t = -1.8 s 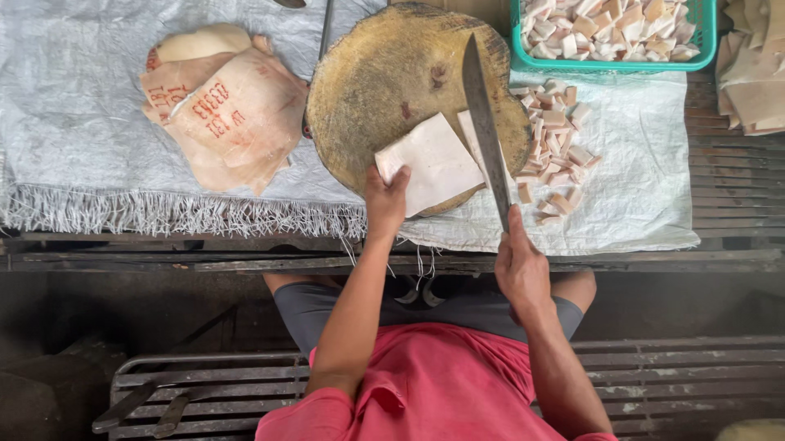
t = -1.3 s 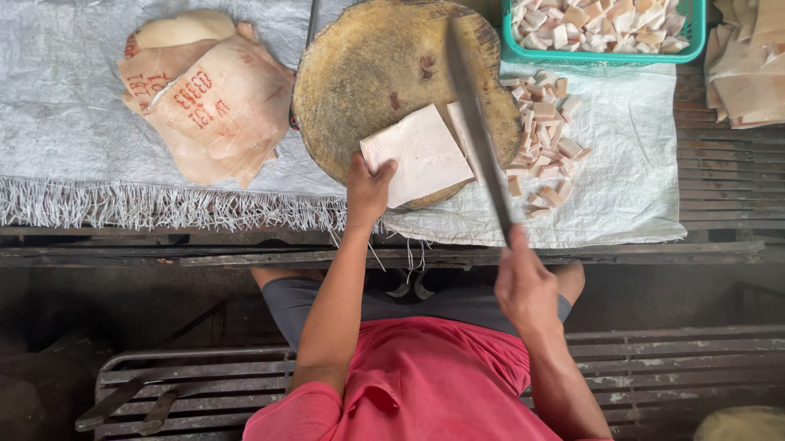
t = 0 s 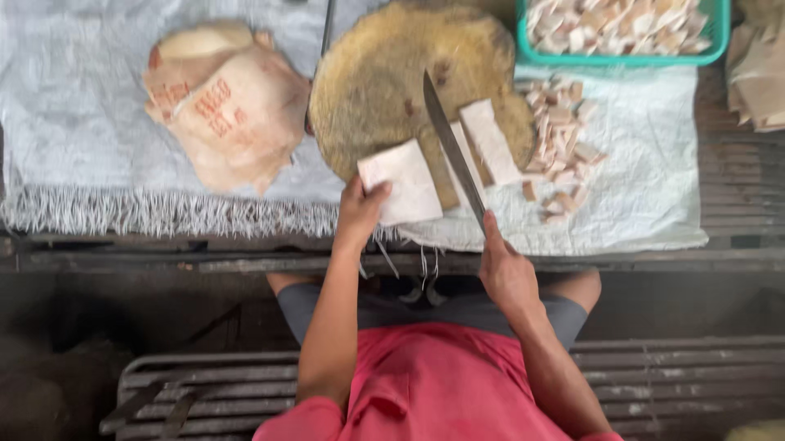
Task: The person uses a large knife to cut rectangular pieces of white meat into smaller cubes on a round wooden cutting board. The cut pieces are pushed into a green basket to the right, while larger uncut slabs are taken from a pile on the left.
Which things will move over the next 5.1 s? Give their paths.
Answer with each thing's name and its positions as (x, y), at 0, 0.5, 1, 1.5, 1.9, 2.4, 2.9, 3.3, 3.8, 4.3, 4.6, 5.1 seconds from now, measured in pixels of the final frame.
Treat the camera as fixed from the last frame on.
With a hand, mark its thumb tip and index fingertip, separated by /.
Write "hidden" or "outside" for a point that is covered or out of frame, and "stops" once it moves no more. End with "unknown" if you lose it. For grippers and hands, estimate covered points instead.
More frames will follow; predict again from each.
large machete-like knife: (459, 165) (460, 160) (567, 137) (460, 163) (442, 167) (467, 146) (482, 136) (440, 167) (444, 149) (549, 161) (541, 158) (517, 183)
rectangular white meat slab: (401, 184) (423, 160) (423, 157) (408, 169) (407, 173) (431, 159) (427, 156) (426, 168) hidden hidden hidden hidden
wide white meat strip: (491, 142) (491, 142) (491, 142) (491, 142) (491, 142) (491, 142) (491, 142) (491, 142) (491, 142) (491, 142) (491, 142) (559, 114)
white meat strip: (467, 165) (467, 165) (467, 165) (467, 165) (467, 165) (467, 165) (467, 165) (467, 165) (467, 165) (467, 165) (502, 142) (535, 120)
white meat strip: hidden hidden hidden (454, 153) (454, 153) (454, 153) (454, 153) (454, 153) (454, 153) (500, 130) (503, 124) (509, 116)
white meat strip: hidden hidden hidden hidden hidden hidden hidden hidden (446, 141) (460, 116) (468, 117) (483, 119)
white meat strip: hidden hidden hidden hidden hidden hidden hidden hidden (432, 165) (465, 128) (482, 115) (473, 117)
left hand: (388, 185)/(383, 172) (407, 170)/(391, 159) (407, 168)/(391, 160) (398, 174)/(388, 164) (398, 181)/(389, 169) (429, 167)/(411, 156) (395, 166)/(372, 157) (418, 163)/(384, 131) (443, 165)/(431, 159) (477, 131)/(454, 122) (506, 136)/(458, 99) (505, 142)/(457, 90)
right hand: (488, 250)/(492, 212) (484, 259)/(493, 225) (523, 264)/(551, 246) (491, 261)/(499, 226) (469, 248)/(471, 211) (493, 240)/(501, 206) (509, 250)/(521, 223) (480, 252)/(480, 216) (472, 225)/(477, 188) (543, 222)/(562, 191) (547, 229)/(563, 196) (521, 240)/(533, 206)

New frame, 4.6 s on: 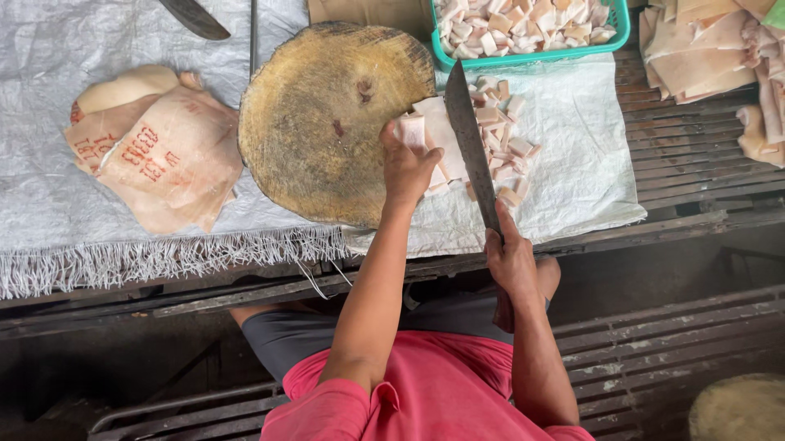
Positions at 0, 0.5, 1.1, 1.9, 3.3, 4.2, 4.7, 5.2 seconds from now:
large machete-like knife: (476, 165) (456, 192) (385, 115) (424, 149) (484, 150) (469, 153) (460, 157) (444, 185)
wide white meat strip: (442, 135) (441, 141) (355, 98) (344, 98) stops
white meat strip: (421, 157) (430, 144) (342, 118) (329, 139) stops
white meat strip: (412, 145) (420, 135) (330, 78) (327, 101) stops
white meat strip: (400, 135) (412, 136) (327, 79) (305, 105) stops
white meat strip: (413, 131) (405, 134) (327, 80) (283, 108) (411, 184) (410, 182) (410, 179) hidden
left hand: (440, 148)/(388, 119) (442, 153)/(383, 111) (350, 101)/(303, 57) (297, 120)/(284, 111) (394, 205)/(387, 191) (404, 200)/(397, 191) (406, 203)/(396, 193) (375, 187)/(372, 180)
right hand: (492, 232)/(501, 199) (468, 247)/(475, 212) (415, 183)/(415, 144) (438, 219)/(449, 184) (499, 260)/(516, 235) (493, 263)/(507, 234) (483, 273)/(499, 245) (477, 281)/(484, 246)

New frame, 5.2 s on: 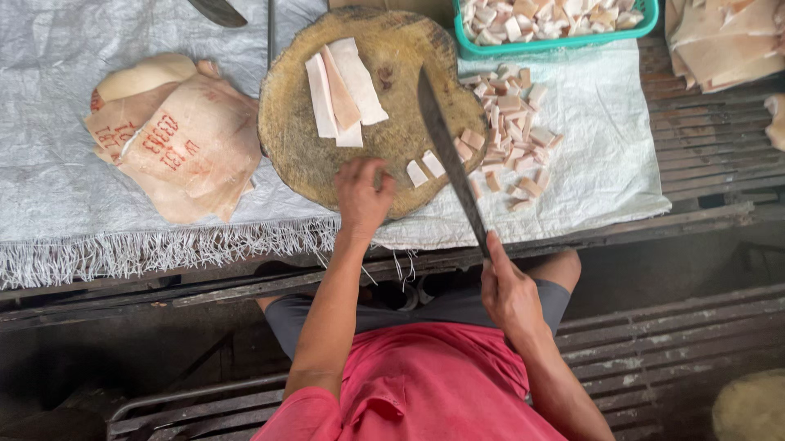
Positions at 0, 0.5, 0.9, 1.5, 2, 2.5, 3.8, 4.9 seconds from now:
large machete-like knife: (455, 172) (507, 157) (475, 154) (457, 161) (459, 156) (483, 130) (437, 170) (439, 170)
white meat strip: (341, 89) (338, 83) (339, 82) (359, 85) (413, 160) (418, 168) (414, 172) hidden
white meat strip: (320, 97) (320, 97) (320, 97) (323, 77) (322, 97) stops
left hand: (386, 176)/(383, 169) (373, 116)/(342, 92) (361, 110)/(326, 91) (362, 107)/(338, 98) (416, 184)/(395, 166) (414, 193)/(399, 151) (405, 190)/(398, 174) (369, 171)/(366, 161)
right hand: (488, 268)/(496, 232) (514, 231)/(527, 199) (492, 237)/(503, 204) (476, 238)/(485, 204) (479, 239)/(488, 205) (500, 242)/(517, 211) (477, 249)/(475, 218) (475, 266)/(483, 228)

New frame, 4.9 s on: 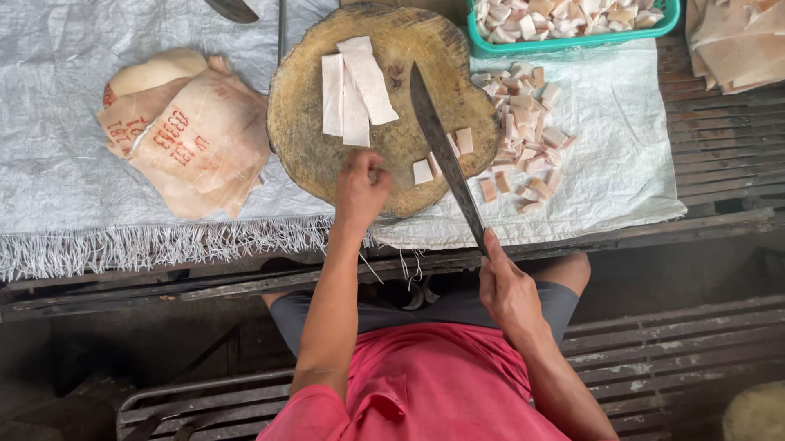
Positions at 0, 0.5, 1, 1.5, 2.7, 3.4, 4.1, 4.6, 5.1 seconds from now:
large machete-like knife: (450, 169) (493, 149) (484, 150) (476, 147) (470, 146) (450, 162) (467, 150) (432, 195) (513, 145)
wide white meat strip: (368, 81) (368, 71) (416, 134) (420, 165) (406, 177) (409, 176) (407, 176) hidden hidden
white meat strip: (355, 114) (355, 114) (355, 114) (355, 114) (355, 114) (355, 114) (355, 114) (355, 114) (353, 96)
left hand: (379, 170)/(377, 159) (401, 106)/(361, 86) (415, 151)/(408, 117) (408, 201)/(396, 163) (376, 198)/(388, 180) (384, 194)/(398, 178) (390, 190)/(397, 178) (383, 168)/(383, 162) (375, 123)/(347, 108)
right hand: (485, 267)/(494, 229) (510, 232)/(520, 198) (503, 242)/(514, 208) (502, 249)/(510, 214) (492, 250)/(504, 219) (490, 249)/(492, 215) (489, 258)/(504, 230) (479, 277)/(478, 241) (523, 225)/(535, 194)

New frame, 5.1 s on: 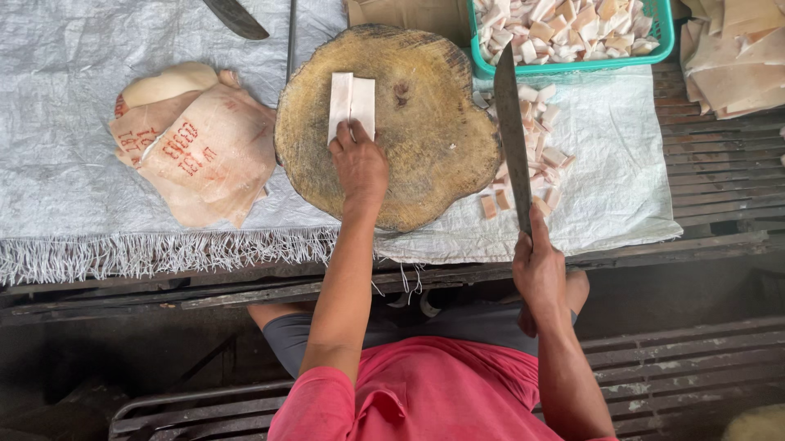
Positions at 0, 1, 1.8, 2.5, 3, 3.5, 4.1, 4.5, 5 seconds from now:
large machete-like knife: (516, 159) (466, 182) (461, 173) (482, 148) (459, 164) (439, 181) (429, 195) (429, 196) (488, 165)
white meat strip: (363, 110) (413, 137) (424, 189) (421, 184) (418, 189) (420, 190) (414, 192) hidden hidden
left hand: (381, 135)/(353, 119) (410, 173)/(392, 129) (406, 209)/(401, 185) (412, 204)/(408, 184) (398, 209)/(402, 193) (402, 203)/(405, 195) (401, 202)/(401, 197) (358, 169)/(360, 160) (368, 133)/(327, 106)
right hand: (524, 238)/(537, 207) (483, 253)/(492, 220) (492, 259)/(497, 224) (499, 256)/(515, 225) (487, 263)/(494, 227) (479, 270)/(480, 234) (471, 276)/(473, 241) (476, 272)/(475, 239) (508, 256)/(519, 219)

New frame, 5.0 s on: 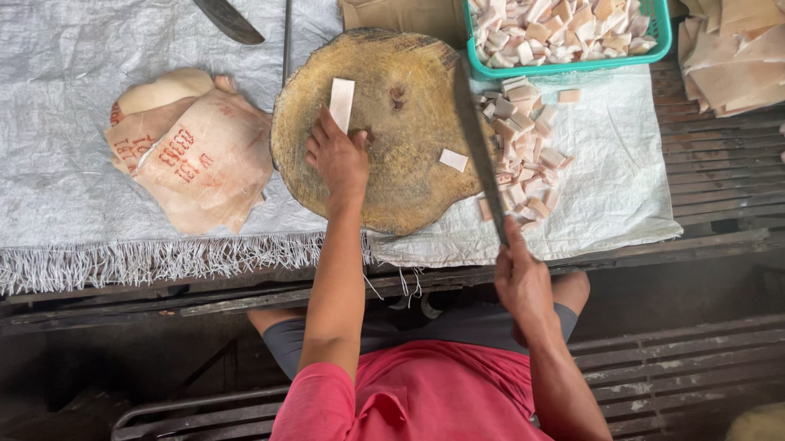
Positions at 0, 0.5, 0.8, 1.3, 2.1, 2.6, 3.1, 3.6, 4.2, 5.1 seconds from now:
large machete-like knife: (482, 165) (504, 178) (470, 165) (444, 176) (429, 197) (470, 170) (465, 173) (434, 200) (501, 174) (447, 173)
white meat strip: (340, 108) (413, 184) (412, 198) (407, 196) (407, 197) (417, 189) (417, 191) hidden hidden hidden
left hand: (362, 135)/(321, 110) (394, 193)/(398, 178) (387, 198)/(386, 191) (384, 195)/(383, 185) (392, 195)/(391, 191) (407, 197)/(401, 186) (409, 199)/(408, 197) (398, 196)/(400, 189) (462, 174)/(465, 157) (404, 141)/(374, 98)
right hand: (505, 255)/(515, 218) (516, 249)/(525, 218) (496, 260)/(504, 226) (485, 265)/(485, 233) (473, 279)/(469, 243) (500, 275)/(515, 249) (495, 275)/(507, 248) (483, 287)/(482, 253) (510, 251)/(521, 219) (455, 233)/(466, 201)

